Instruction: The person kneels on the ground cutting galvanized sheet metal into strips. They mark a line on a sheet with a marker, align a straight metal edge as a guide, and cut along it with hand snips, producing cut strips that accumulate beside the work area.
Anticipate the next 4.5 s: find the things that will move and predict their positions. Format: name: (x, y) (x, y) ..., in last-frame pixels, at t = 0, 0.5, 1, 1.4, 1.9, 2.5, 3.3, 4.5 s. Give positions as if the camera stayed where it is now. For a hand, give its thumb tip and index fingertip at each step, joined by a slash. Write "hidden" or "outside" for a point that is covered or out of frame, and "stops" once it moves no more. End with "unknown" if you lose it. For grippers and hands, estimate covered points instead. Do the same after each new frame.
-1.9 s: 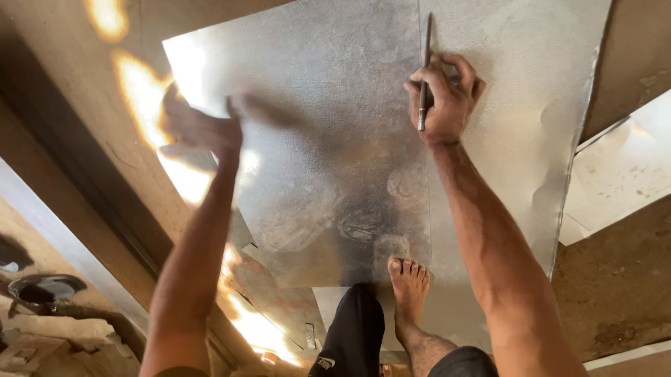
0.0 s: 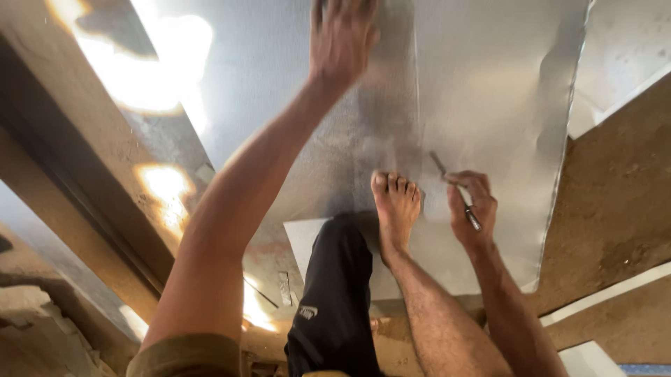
square galvanized template sheet: hidden (307, 145) (374, 194) (518, 316) outside stops
large galvanized metal sheet: (461, 136) (461, 136) (461, 136) (461, 136) (461, 136) (461, 136) (461, 136) (393, 231)
thin dark metal scriber: (456, 192) (427, 150) (467, 242) (497, 308) outside hidden hidden (591, 370)
right hand: (453, 187)/(449, 182) (423, 179)/(432, 166) (392, 243)/(388, 241) (402, 270)/(402, 281) outside (426, 314)/(429, 302) (418, 309)/(422, 295) (399, 320)/(399, 312)

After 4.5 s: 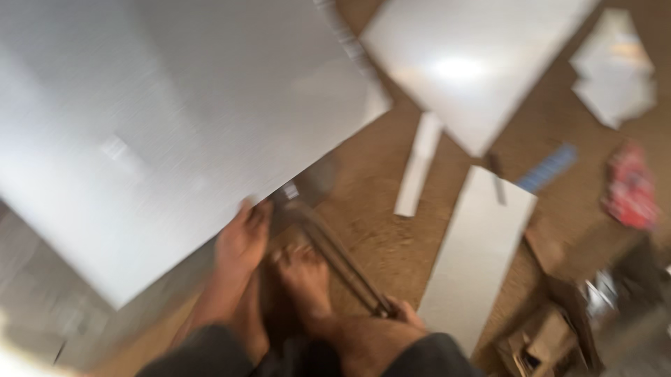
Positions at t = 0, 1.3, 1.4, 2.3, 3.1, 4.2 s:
large galvanized metal sheet: (168, 115) (222, 139) (224, 144) (227, 145) (218, 141) (178, 135)
long iron hand snips: (335, 257) (311, 242) (310, 241) (298, 221) (297, 215) (284, 178)
left hand: (244, 205)/(248, 203) (256, 193)/(263, 187) (257, 193)/(268, 188) (265, 198)/(278, 194) (265, 198)/(280, 197) (275, 215)/(289, 223)
right hand: (284, 270)/(278, 259) (289, 255)/(293, 245) (295, 262)/(289, 247) (300, 271)/(290, 249) stops

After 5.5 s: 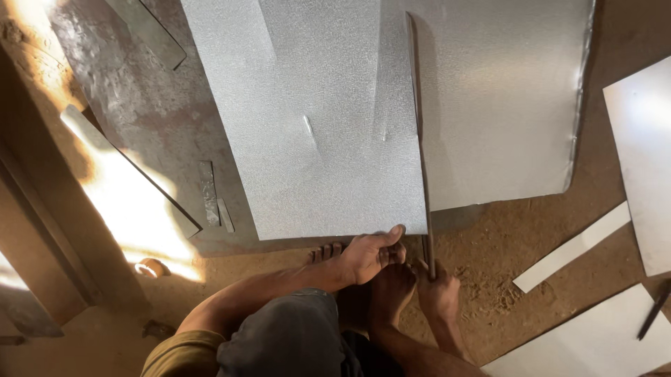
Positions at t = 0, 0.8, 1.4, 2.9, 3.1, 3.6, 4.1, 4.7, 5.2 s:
large galvanized metal sheet: (335, 110) (312, 112) (284, 114) (282, 54) (279, 56) (280, 52) (276, 38) (264, 38) (267, 34)
long iron hand snips: (424, 157) (420, 116) (420, 113) (415, 38) (410, 4) (410, 7) outside outside outside
left hand: (394, 229)/(400, 245) (397, 232)/(405, 244) (457, 246)/(458, 224) (418, 258)/(425, 258) (412, 265)/(416, 258) (413, 256)/(426, 256) (401, 260)/(416, 258) (398, 276)/(402, 265) (391, 263)/(397, 263)
right hand: (419, 264)/(422, 262) (420, 233)/(426, 224) (422, 222)/(428, 219) (402, 187)/(399, 176) (404, 148)/(407, 127) (420, 135)/(415, 143) (404, 88)/(411, 90) (396, 26)/(428, 13) (404, 43)/(403, 51)

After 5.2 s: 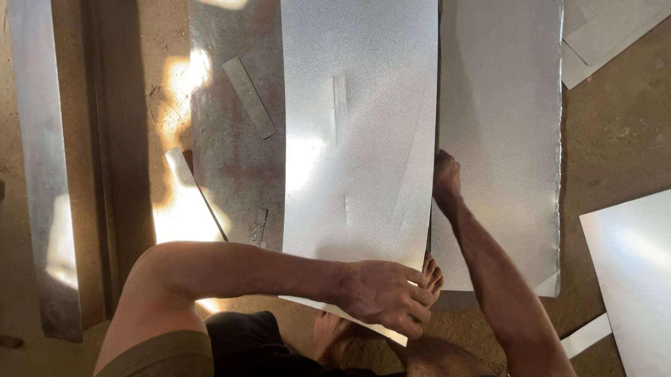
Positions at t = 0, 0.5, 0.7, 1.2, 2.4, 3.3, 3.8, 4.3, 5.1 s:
large galvanized metal sheet: (360, 152) (358, 138) (360, 135) (356, 123) (349, 115) (319, 146) (317, 171) (324, 150) (412, 203)
galvanized sheet piece with a crimped edge: hidden hidden hidden hidden hidden (489, 181) (489, 181) (550, 235) (536, 192)
long iron hand snips: (439, 84) (439, 53) (436, 51) (437, 26) (433, 58) (409, 259) (417, 334) stops
left hand: (406, 325)/(411, 326) (398, 341)/(404, 336) (397, 336)/(408, 331) (382, 363)/(391, 350) (379, 331)/(387, 331) (387, 361)/(398, 346) (297, 245)/(294, 237) (260, 203)/(257, 207) (372, 290)/(378, 286)
right hand: (430, 157)/(428, 161) (428, 110)/(426, 122) (433, 114)/(426, 128) (427, 58)/(431, 74) (425, 109)/(425, 124) (403, 369)/(420, 365) (521, 250)/(573, 239) (406, 316)/(410, 307) (460, 272)/(468, 266)

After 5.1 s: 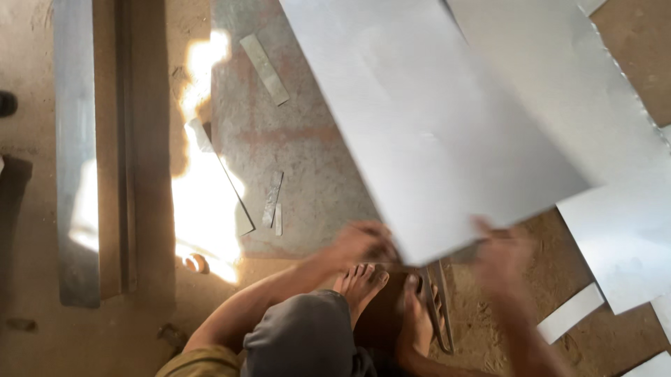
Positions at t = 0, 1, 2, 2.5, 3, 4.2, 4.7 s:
large galvanized metal sheet: (430, 115) (492, 164) (417, 159) stops
long dull metal guide strip: (220, 178) (220, 178) (220, 178) (216, 172) (285, 171) (369, 186) (368, 185)
left hand: (391, 241)/(396, 239) (369, 208)/(363, 205) (254, 216)/(226, 210) (234, 211)/(226, 217) (298, 194)/(298, 203) (371, 222)/(356, 186) (370, 218)/(354, 183)
right hand: (478, 216)/(484, 216) (524, 237)/(522, 238) (464, 266)/(466, 268) (451, 269)/(453, 270) (435, 271)/(438, 270) (389, 264)/(387, 238) (386, 264)/(388, 239)

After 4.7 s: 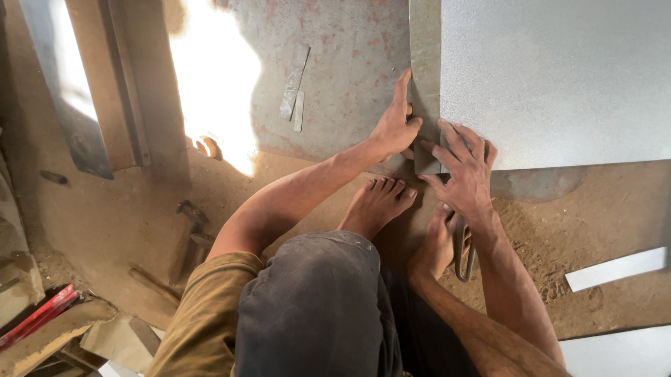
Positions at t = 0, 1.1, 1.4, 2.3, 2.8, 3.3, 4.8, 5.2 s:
large galvanized metal sheet: (556, 79) (583, 109) (577, 111) (579, 105) (573, 101) (578, 95) (560, 85) (566, 82)
long iron hand snips: (463, 246) (501, 205) (499, 202) (498, 188) (481, 196) (475, 191) (475, 175) (475, 176)
long dull metal guide strip: (426, 79) (479, 89) (473, 95) (479, 91) (477, 86) (478, 78) (464, 64) (469, 61)
left hand: (415, 122)/(403, 71) (467, 65)/(459, 52) (460, 74)/(453, 67) (461, 81)/(452, 47) (456, 81)/(440, 24) (452, 102)/(442, 42) (441, 61)/(430, 15) (449, 70)/(433, 10)
right hand: (421, 180)/(431, 152) (445, 211)/(454, 215) (451, 210)/(454, 217) (444, 212)/(450, 218) (435, 246)/(443, 243) (460, 301)/(456, 292) (461, 285)/(464, 276) (461, 285)/(464, 278)

